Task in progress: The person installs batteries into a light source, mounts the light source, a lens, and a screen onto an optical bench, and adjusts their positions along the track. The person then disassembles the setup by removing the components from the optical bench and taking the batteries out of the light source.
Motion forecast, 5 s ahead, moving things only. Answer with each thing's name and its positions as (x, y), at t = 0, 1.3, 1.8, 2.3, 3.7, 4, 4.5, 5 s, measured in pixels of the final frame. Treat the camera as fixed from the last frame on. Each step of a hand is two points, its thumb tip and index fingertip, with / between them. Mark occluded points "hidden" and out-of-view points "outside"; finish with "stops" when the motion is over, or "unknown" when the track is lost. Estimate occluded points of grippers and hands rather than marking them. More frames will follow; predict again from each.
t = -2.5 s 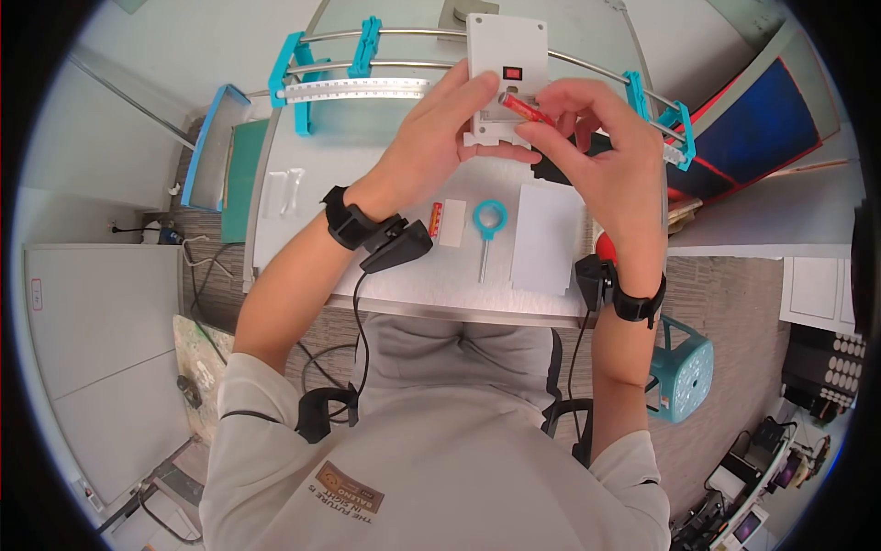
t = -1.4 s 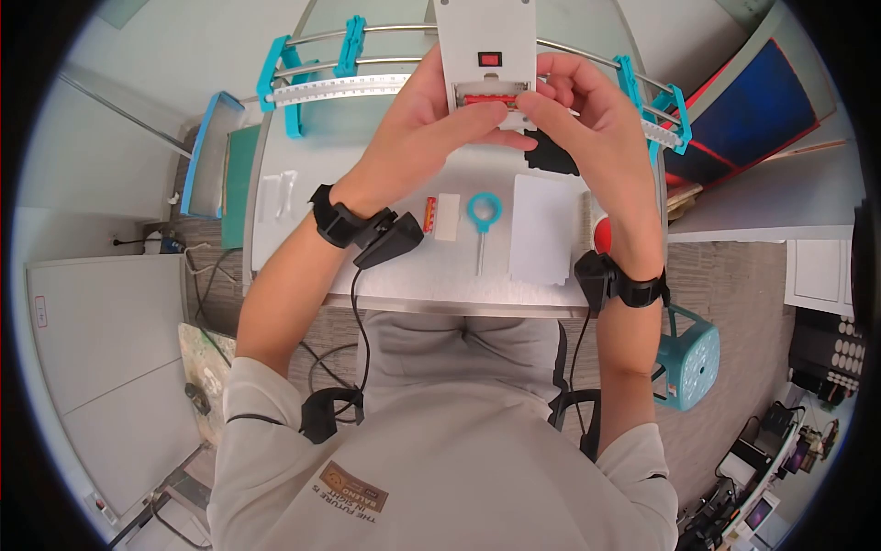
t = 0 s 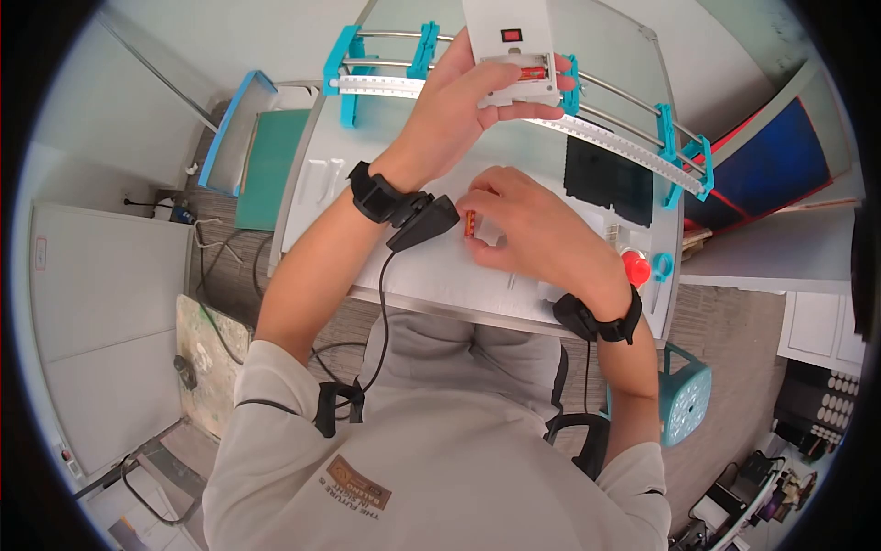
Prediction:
white light source box with red switch: (512, 41) (568, 106) (555, 74) (511, 45) (571, 109) (566, 99) (567, 105) (558, 108)
red battery: (526, 73) hidden (551, 108) (518, 72) hidden hidden hidden hidden
red battery: (469, 223) hidden (560, 97) (512, 61) hidden hidden hidden hidden
white battery cover: (494, 228) (494, 228) (494, 228) (494, 228) (557, 136) (559, 127) (561, 134) (549, 140)
left hand: (515, 60)/(537, 29) (564, 117)/(575, 92) (543, 87)/(560, 62) (518, 56)/(517, 25) (528, 66)/(573, 92) (558, 113)/(566, 82) (558, 123)/(565, 79) (544, 104)/(558, 83)
right hand: (483, 236)/(475, 220) (568, 139)/(568, 113) (598, 124)/(607, 108) (519, 229)/(516, 201) (572, 138)/(574, 120) (570, 139)/(597, 80) (574, 133)/(611, 69) (565, 143)/(602, 70)

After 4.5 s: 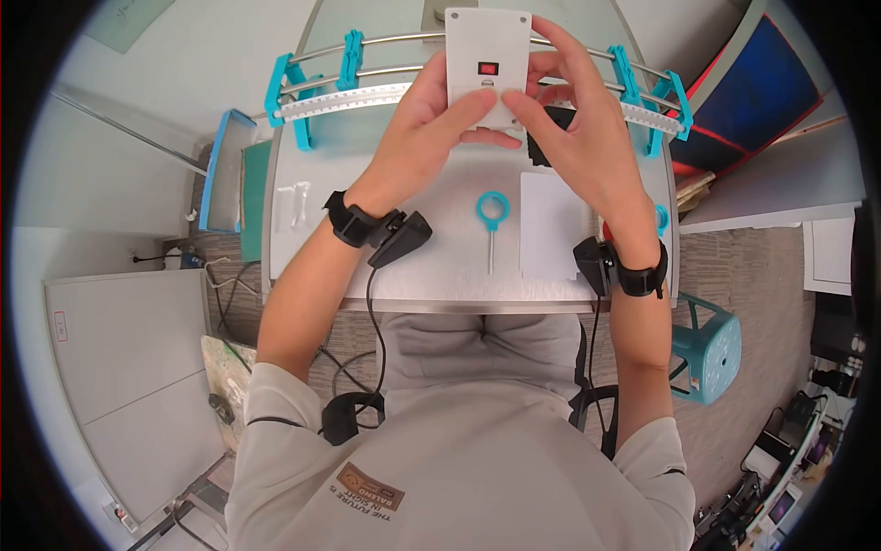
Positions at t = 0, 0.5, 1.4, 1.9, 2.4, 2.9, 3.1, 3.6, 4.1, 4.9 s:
white light source box with red switch: (487, 73) (476, 79) (490, 115) (413, 198) (402, 202) (394, 205) stops
white battery cover: (489, 105) (476, 115) (487, 143) (412, 217) (400, 222) (396, 224) stops
lens in teal ring on metal rod: (491, 208) (491, 208) (491, 208) (491, 208) (489, 201) (481, 172) (477, 167) (517, 51) outside (504, 2)
left hand: (486, 95)/(489, 47) (464, 79)/(483, 54) (475, 76)/(487, 71) (419, 177)/(420, 153) (411, 189)/(397, 164) (392, 252)/(403, 163) (396, 260)/(410, 170) (483, 90)/(482, 81) (505, 26)/(506, 22) (500, 36)/(501, 32)
right hand: (508, 100)/(529, 22) (499, 113)/(516, 25) (522, 96)/(522, 51) (495, 212)/(503, 181) (486, 217)/(500, 188) (484, 188)/(481, 158) (483, 187)/(478, 153) (527, 92)/(523, 29) (558, 19)/outside (534, 55)/(529, 43)

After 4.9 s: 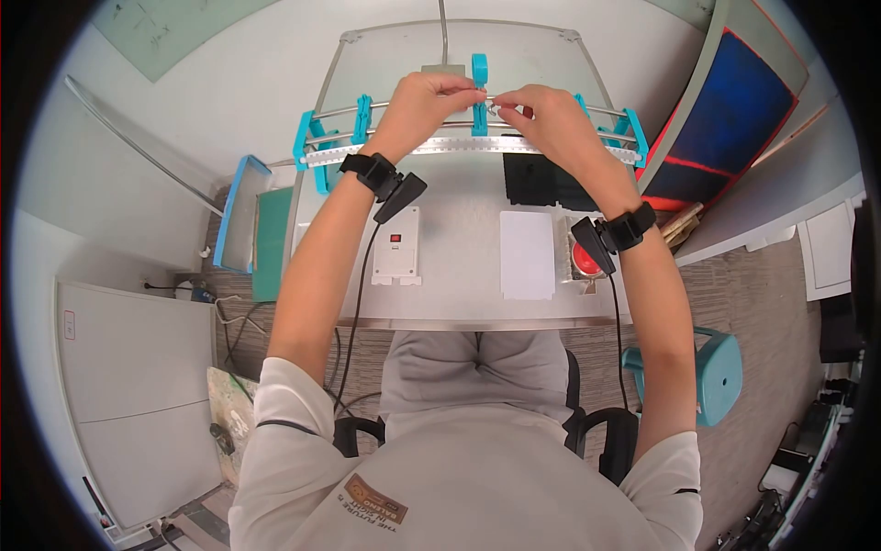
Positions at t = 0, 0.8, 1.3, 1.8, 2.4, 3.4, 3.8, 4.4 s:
left hand: (476, 98)/(479, 94) (479, 100)/(477, 98) (477, 99)/(477, 97) (478, 100)/(476, 96) (478, 100)/(475, 95) (476, 98)/(477, 93) (474, 99)/(477, 92) (455, 175)/(456, 166)
right hand: (505, 112)/(501, 101) (499, 101)/(501, 99) (497, 112)/(500, 107) (495, 105)/(499, 104) (496, 102)/(504, 109) (480, 91)/(479, 57) (481, 90)/(484, 54) (546, 251)/(538, 217)

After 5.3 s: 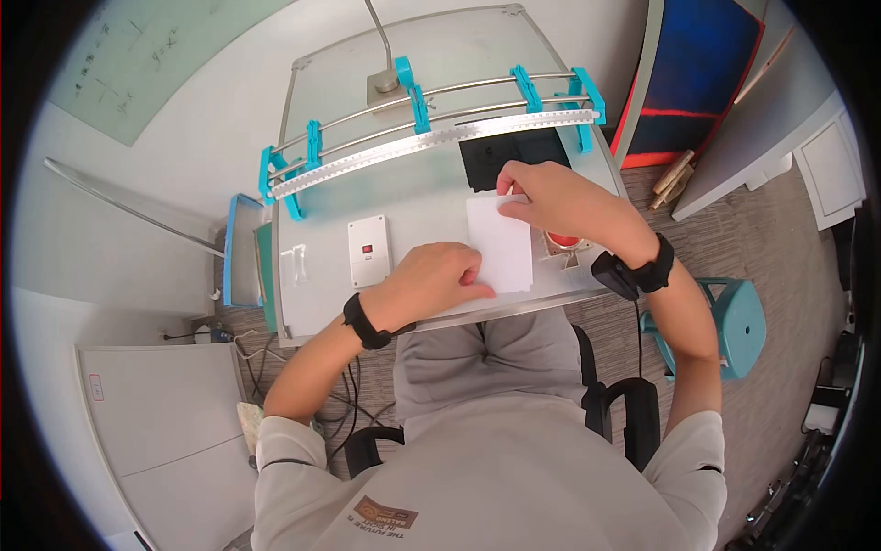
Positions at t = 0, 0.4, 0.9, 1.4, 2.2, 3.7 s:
white rectangular screen: (500, 244) (486, 191) (518, 169) (550, 33) (540, 41) (540, 43)
left hand: (485, 295)/(459, 284) (445, 227)/(443, 242) (422, 189)/(436, 196) (231, 151)/(265, 160) stops
right hand: (509, 208)/(512, 194) (515, 174)/(498, 149) (513, 244)/(461, 131) (544, 69)/(526, 19) (532, 77)/(520, 33) (531, 80)/(521, 33)

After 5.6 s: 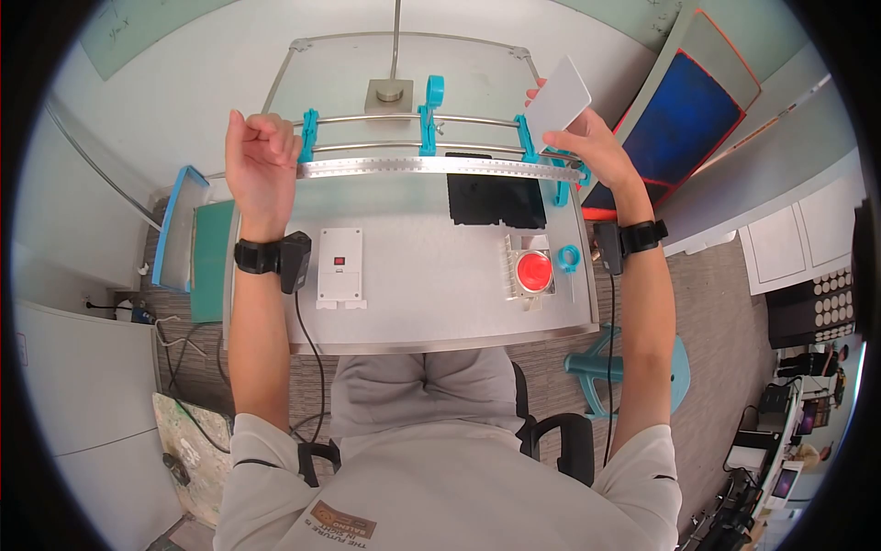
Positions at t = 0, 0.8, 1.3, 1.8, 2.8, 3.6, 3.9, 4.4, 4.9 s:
white light source box with red switch: (341, 266) (341, 266) (341, 266) (341, 266) (341, 266) (347, 265) (332, 258) (255, 129) (283, 97)
left hand: (232, 114)/(268, 135) (232, 114)/(268, 133) (230, 114)/(267, 133) (232, 113)/(267, 133) (233, 113)/(268, 139) (371, 288)/(316, 262) (335, 277)/(317, 260) (264, 166)/(261, 115) (286, 126)/(287, 86)
right hand: (542, 135)/(540, 86) (544, 134)/(540, 87) (542, 140)/(537, 90) (536, 156)/(532, 95) (597, 143)/(596, 95) (391, 262)/(371, 250) (395, 250)/(375, 245) (378, 282)/(356, 273) (380, 280)/(358, 273)

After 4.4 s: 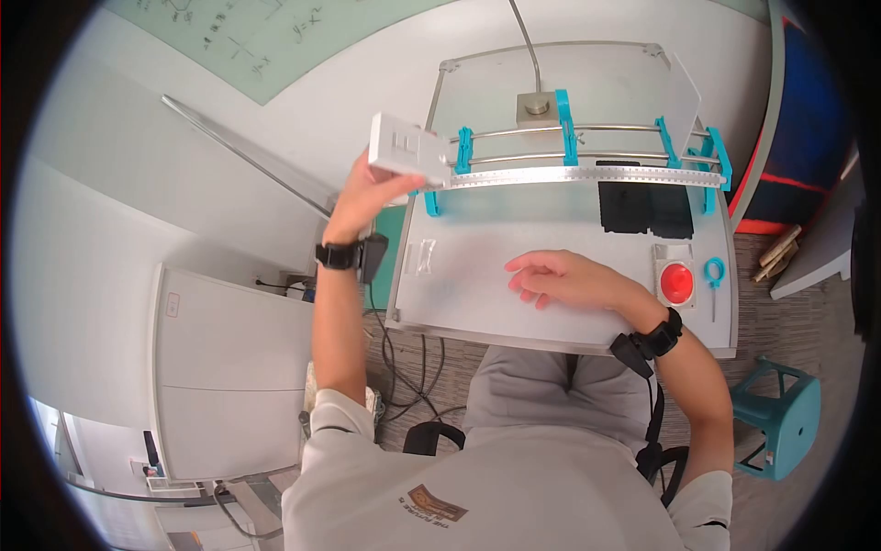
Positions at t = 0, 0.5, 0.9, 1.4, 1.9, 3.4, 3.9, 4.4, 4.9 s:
white light source box with red switch: (410, 149) (432, 120) (435, 120) stops
left hand: (421, 178)/(415, 137) (439, 144)/(435, 110) (442, 146)/(439, 115) (444, 149)/(440, 121) (401, 155)/(399, 140) (476, 211)/(458, 235) (480, 216)/(461, 239) (488, 222)/(467, 242) (490, 223)/(469, 244)

